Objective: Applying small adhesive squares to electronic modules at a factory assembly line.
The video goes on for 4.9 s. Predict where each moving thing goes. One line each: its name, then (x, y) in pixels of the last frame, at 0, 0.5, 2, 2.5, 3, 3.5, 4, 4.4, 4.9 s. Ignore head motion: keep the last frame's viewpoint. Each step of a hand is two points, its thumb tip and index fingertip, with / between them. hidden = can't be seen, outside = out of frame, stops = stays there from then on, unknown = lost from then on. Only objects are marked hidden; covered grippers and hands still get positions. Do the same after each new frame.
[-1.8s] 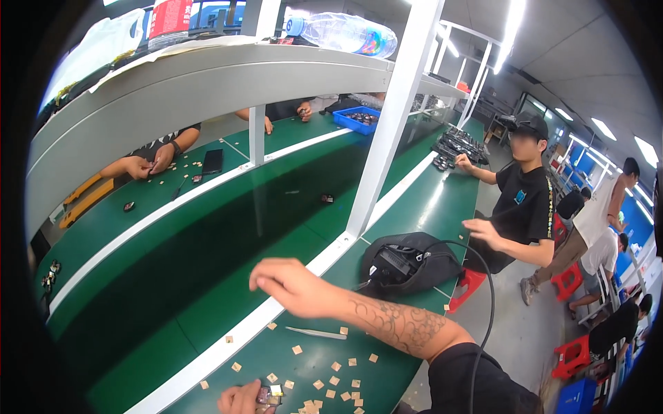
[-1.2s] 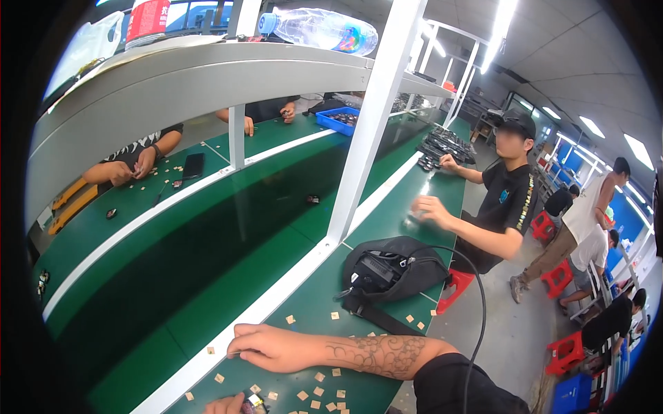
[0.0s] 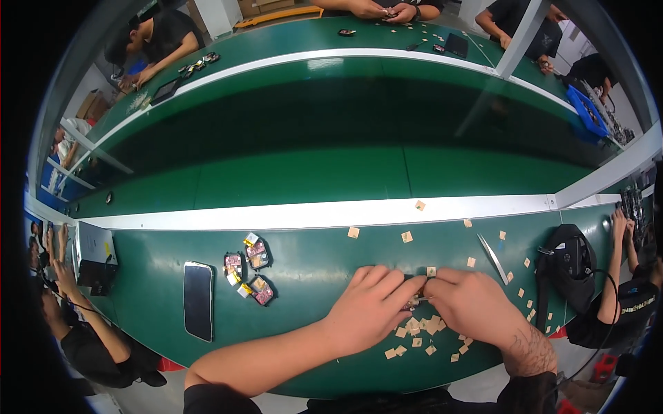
black electronic module with pink board: (413, 300) (421, 298) (402, 294) (402, 294) (409, 296) (414, 297) (431, 304) (433, 304) (449, 297)
metal tweezers: (423, 297) (440, 287) (431, 297) (433, 296) (424, 296) (437, 284) (435, 295) (430, 297) (439, 293)
small tan adhesive square: (431, 271) (427, 276) (415, 296) (419, 294) (409, 293) (425, 276) (428, 283) (420, 294) (429, 286)
left hand: (406, 317)/(424, 279) (401, 317)/(417, 277) (387, 309)/(402, 295) (394, 311)/(402, 294) (394, 310)/(394, 296) (387, 314)/(402, 297) (392, 309)/(409, 284) (388, 301)/(394, 289) (394, 297)/(401, 283)
right hand: (442, 303)/(435, 292) (431, 296)/(432, 281) (417, 300)/(412, 287) (416, 303)/(415, 289) (411, 295)/(409, 289) (423, 285)/(419, 274) (415, 296)/(412, 286) (412, 300)/(410, 290) (420, 292)/(420, 286)

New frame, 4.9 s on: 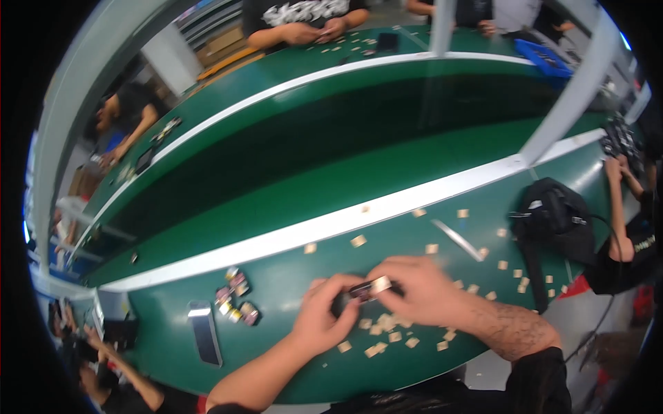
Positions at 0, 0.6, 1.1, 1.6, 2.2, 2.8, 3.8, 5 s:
black electronic module with pink board: (359, 291) (315, 219) (403, 154) stops
metal tweezers: (396, 288) (415, 269) (431, 253) (422, 252) (422, 258) (419, 232) hidden hidden
small tan adhesive square: (381, 284) (363, 251) (415, 265) (405, 276) (394, 264) (383, 252) stops
left hand: (358, 301)/(359, 287) (316, 220)/(316, 215) (386, 238)/(386, 216) (402, 284)/(402, 268) (391, 273)/(389, 270) (380, 254)/(379, 251) (379, 254)/(381, 251) (377, 255)/(374, 253)
right hand: (376, 291)/(374, 286) (362, 259)/(362, 256) (436, 200)/(424, 216) (428, 207)/(413, 222) (427, 207)/(413, 222) (395, 237)/(390, 248) (386, 250)/(384, 252) (386, 258)/(377, 256)

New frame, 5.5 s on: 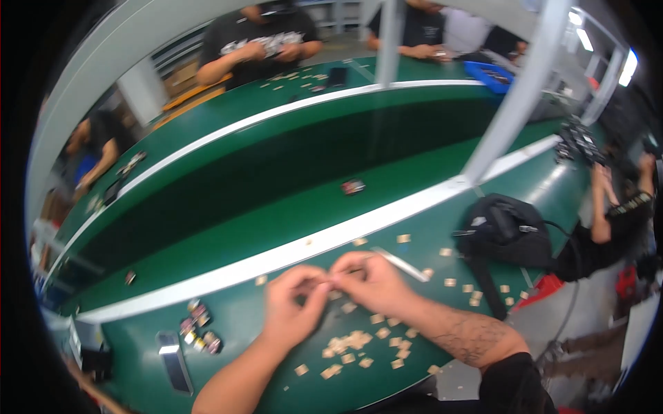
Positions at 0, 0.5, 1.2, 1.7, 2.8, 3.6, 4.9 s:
black electronic module with pink board: (131, 277) (131, 277) (131, 277) (131, 277) (131, 277) (131, 277) (182, 269)
left hand: (326, 284)/(325, 280) (318, 283)/(313, 279) (318, 281)/(310, 274) (318, 282)/(313, 274) (311, 276)/(308, 282) (332, 298)/(333, 296) (189, 278)/(179, 247)
right hand: (330, 279)/(328, 282) (323, 283)/(323, 284) (319, 283)/(318, 283) (323, 284)/(328, 285) (321, 283)/(319, 284) (330, 265)/(326, 266) (340, 273)/(331, 282)

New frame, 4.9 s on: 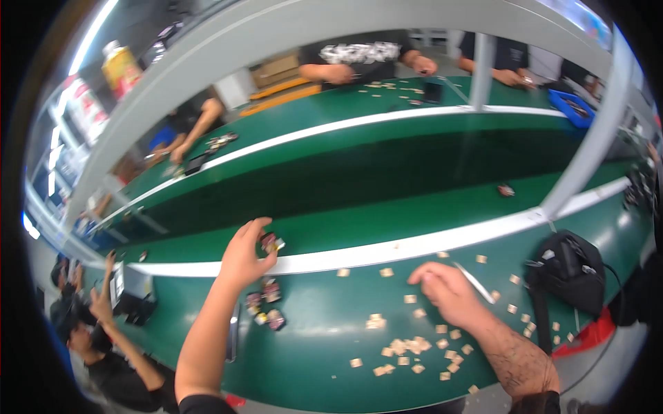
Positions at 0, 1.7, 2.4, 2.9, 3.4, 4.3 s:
black electronic module with pink board: (271, 243) (333, 282) (335, 284) (417, 294) (425, 308) hidden
metal tweezers: hidden (409, 313) (428, 303) (410, 304) (390, 299) hidden
left hand: (271, 253)/(269, 223) (392, 327)/(390, 306) (391, 326)/(386, 305) (382, 331)/(385, 307) (376, 328)/(379, 308) (368, 314)/(380, 301)
right hand: (423, 278)/(412, 286) (417, 317)/(418, 313) (416, 314)/(417, 304) (402, 310)/(401, 302) (395, 312)/(397, 304) (373, 297)/(370, 292)

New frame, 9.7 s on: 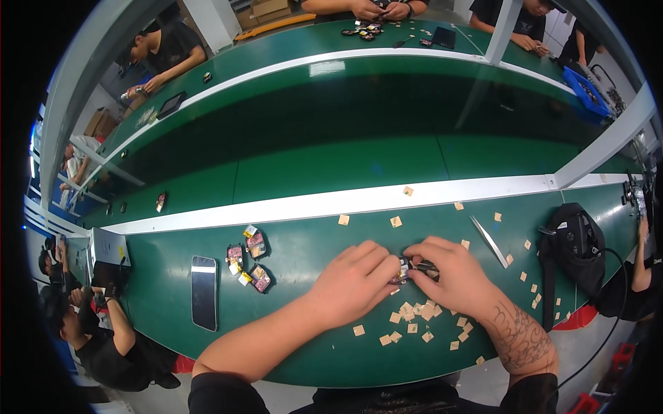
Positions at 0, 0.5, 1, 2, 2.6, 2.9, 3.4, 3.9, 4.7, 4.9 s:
black electronic module with pink board: (400, 271) (405, 274) (394, 270) (287, 153) stops
black electronic module with pink board: (161, 202) (161, 202) (161, 202) (161, 202) (187, 190) (386, 259) (399, 270) (398, 276) (402, 282) (391, 279)
metal tweezers: (425, 268) (429, 267) (421, 273) (446, 246) (427, 241) (425, 244) (422, 249) (416, 273) (427, 265) (423, 270)
left hand: (393, 288)/(389, 273) (398, 288)/(398, 269) (389, 276)/(392, 261) (264, 156)/(253, 146) (202, 190)/(194, 164) (380, 276)/(399, 249) (384, 299)/(392, 238) (397, 288)/(411, 240) (403, 297)/(409, 246) (395, 292)/(394, 251)
right hand: (414, 272)/(409, 255) (413, 272)/(412, 265) (406, 274)/(404, 264) (431, 239)/(432, 244) (432, 239)/(420, 235) (436, 231)/(421, 214) (433, 249)/(425, 241) (435, 282)/(430, 274) (408, 271)/(420, 266) (416, 275)/(421, 270)

